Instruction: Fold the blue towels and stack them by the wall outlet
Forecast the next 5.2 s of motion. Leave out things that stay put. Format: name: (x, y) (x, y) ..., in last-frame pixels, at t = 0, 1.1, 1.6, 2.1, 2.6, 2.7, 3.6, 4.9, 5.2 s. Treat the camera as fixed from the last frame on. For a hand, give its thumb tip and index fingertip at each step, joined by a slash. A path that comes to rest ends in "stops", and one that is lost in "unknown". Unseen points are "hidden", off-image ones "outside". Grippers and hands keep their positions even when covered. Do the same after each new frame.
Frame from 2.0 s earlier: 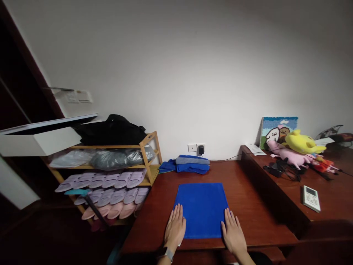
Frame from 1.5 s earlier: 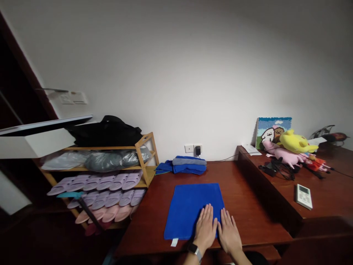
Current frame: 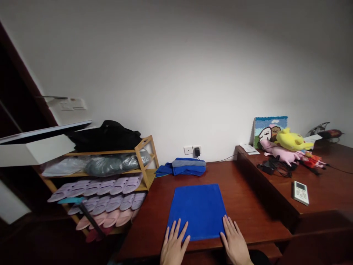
left hand: (188, 237)/(188, 221) (218, 217)/(219, 205) (216, 216)/(216, 204) (178, 213)/(174, 205) (177, 215)/(175, 205) (178, 215)/(176, 204) (185, 201)/(181, 194) (207, 196)/(207, 188) (207, 195)/(205, 187)
right hand: (220, 234)/(222, 218) (219, 213)/(220, 203) (218, 212)/(220, 202) (217, 212)/(220, 202) (214, 199)/(217, 192) (214, 199)/(217, 192) (214, 200)/(217, 193) (213, 193)/(215, 186) (213, 193)/(215, 186)

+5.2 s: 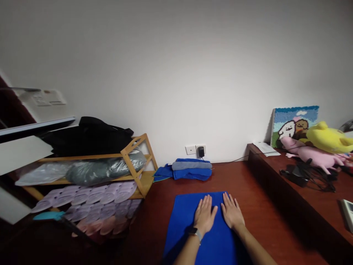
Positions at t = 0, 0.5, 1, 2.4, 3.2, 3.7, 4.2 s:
left hand: (214, 208)/(211, 196) (187, 203)/(183, 194) (187, 203)/(183, 194) (179, 200)/(175, 192) (191, 214)/(186, 203) (187, 217)/(181, 206) (187, 216)/(180, 206)
right hand: (222, 205)/(224, 195) (221, 205)/(224, 196) (220, 201)/(224, 192) (222, 202)/(224, 193) (222, 202)/(224, 193) (222, 204)/(224, 194) (225, 218)/(227, 205)

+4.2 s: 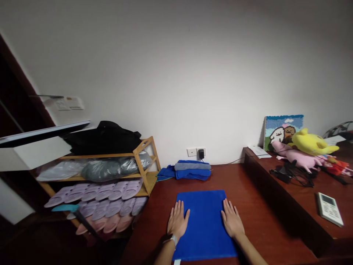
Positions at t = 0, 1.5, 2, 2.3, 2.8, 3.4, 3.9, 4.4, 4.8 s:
left hand: (189, 210)/(182, 202) (186, 219)/(180, 210) (187, 218)/(181, 208) (218, 226)/(216, 209) (189, 231)/(184, 216) (188, 232)/(182, 218) (216, 233)/(214, 215) (194, 234)/(191, 219) (178, 235)/(174, 219)

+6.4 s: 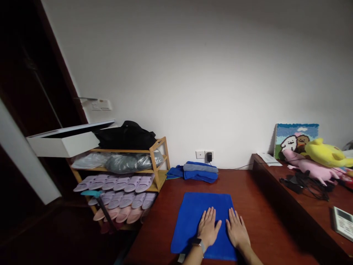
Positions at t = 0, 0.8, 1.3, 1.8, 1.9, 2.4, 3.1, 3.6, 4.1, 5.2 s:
blue towel: (207, 223) (207, 223) (207, 223) (207, 223) (207, 223) (207, 223) (207, 223) (207, 223) (207, 223) (228, 222)
left hand: (218, 219)/(215, 208) (196, 214)/(191, 203) (196, 215)/(191, 204) (196, 215)/(193, 204) (197, 214)/(194, 203) (228, 201)/(224, 195) (194, 194)/(191, 188) (223, 213)/(222, 201) (189, 214)/(184, 205) (170, 212)/(169, 205)
right hand: (227, 220)/(230, 210) (225, 204)/(228, 197) (225, 202)/(229, 195) (225, 201)/(229, 194) (225, 201)/(229, 194) (227, 203)/(228, 195) unknown

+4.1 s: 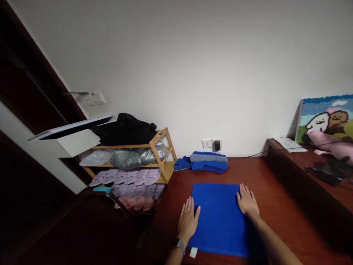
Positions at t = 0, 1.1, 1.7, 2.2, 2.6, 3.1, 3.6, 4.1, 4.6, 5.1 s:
blue towel: (218, 217) (241, 216) (252, 206) (253, 174) stops
blue towel: (209, 166) (209, 166) (209, 166) (209, 166) (209, 166) (209, 166) (209, 168) (195, 165) (172, 153) (201, 212)
left hand: (199, 207)/(192, 197) (179, 204)/(178, 197) (180, 204)/(177, 196) (180, 206)/(180, 198) (179, 205)/(178, 197) (179, 206)/(177, 197) (179, 207)/(177, 198) (179, 207)/(177, 198) (178, 206)/(176, 198) (161, 197)/(171, 198)
right hand: (238, 193)/(241, 185) (247, 227)/(247, 212) (239, 209)/(243, 197) (246, 177)/(249, 170) (248, 176)/(250, 169) (219, 175)/(217, 172) (200, 175)/(197, 171) (191, 158)/(189, 155) (176, 135)/(175, 133) (193, 161)/(187, 160)

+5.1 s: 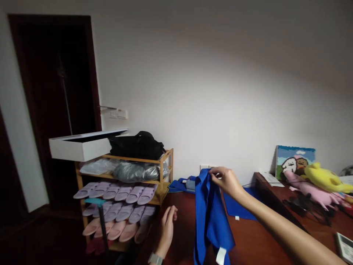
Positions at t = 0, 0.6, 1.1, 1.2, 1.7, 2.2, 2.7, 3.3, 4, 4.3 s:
blue towel: (211, 215) (219, 234) (222, 241) (223, 227) (235, 252) (236, 256) (235, 253) outside outside (228, 219)
left hand: (173, 206)/(178, 211) (218, 201)/(217, 200) (164, 190)/(162, 190) (159, 189)/(157, 189) (265, 258)/(258, 225) (238, 248)/(245, 248) (252, 198)/(253, 208) (193, 169)/(183, 177) (157, 205)/(153, 207) (166, 181)/(164, 181)
right hand: (211, 174)/(206, 173) (229, 206)/(222, 195) (293, 211)/(285, 187) (299, 213)/(292, 187) (246, 201)/(245, 176) (242, 189)/(242, 171) (242, 229)/(238, 221) outside outside (304, 214)/(300, 212)

